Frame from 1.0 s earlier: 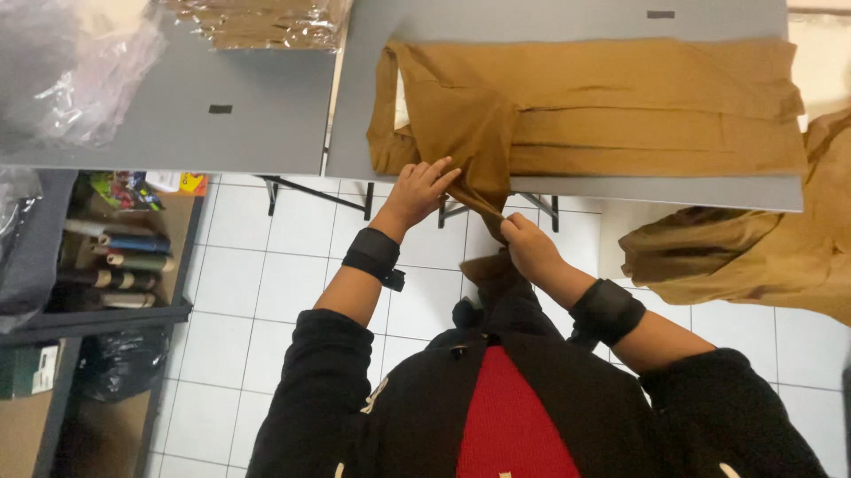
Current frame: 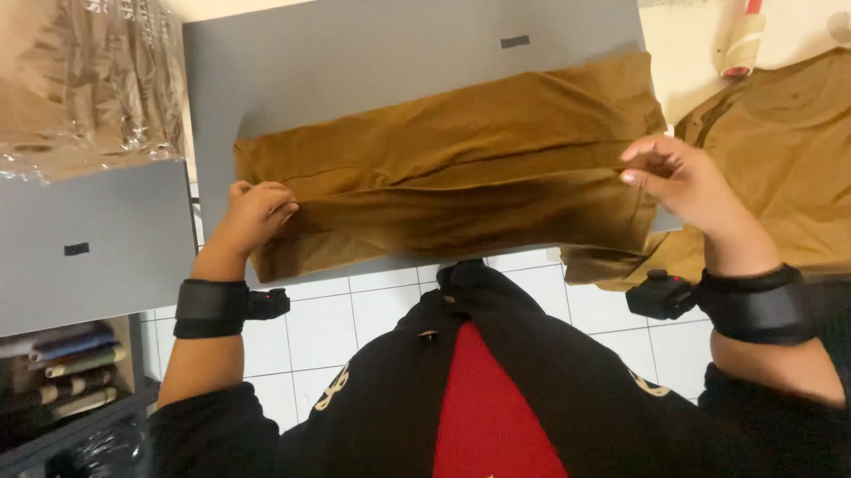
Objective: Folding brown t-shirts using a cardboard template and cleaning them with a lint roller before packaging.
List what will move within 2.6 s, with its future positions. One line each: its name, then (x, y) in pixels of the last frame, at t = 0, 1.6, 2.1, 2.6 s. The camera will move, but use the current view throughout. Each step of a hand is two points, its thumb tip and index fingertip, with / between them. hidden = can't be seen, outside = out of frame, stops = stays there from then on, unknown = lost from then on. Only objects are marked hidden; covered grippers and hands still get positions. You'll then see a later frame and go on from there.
brown t-shirt folded around a template: (449, 166) (522, 76) stops
left hand: (293, 206)/(292, 207) (359, 199)/(320, 171) (372, 231)/(334, 201) (376, 224)/(340, 190)
right hand: (628, 173)/(627, 160) (687, 151)/(698, 122) unknown

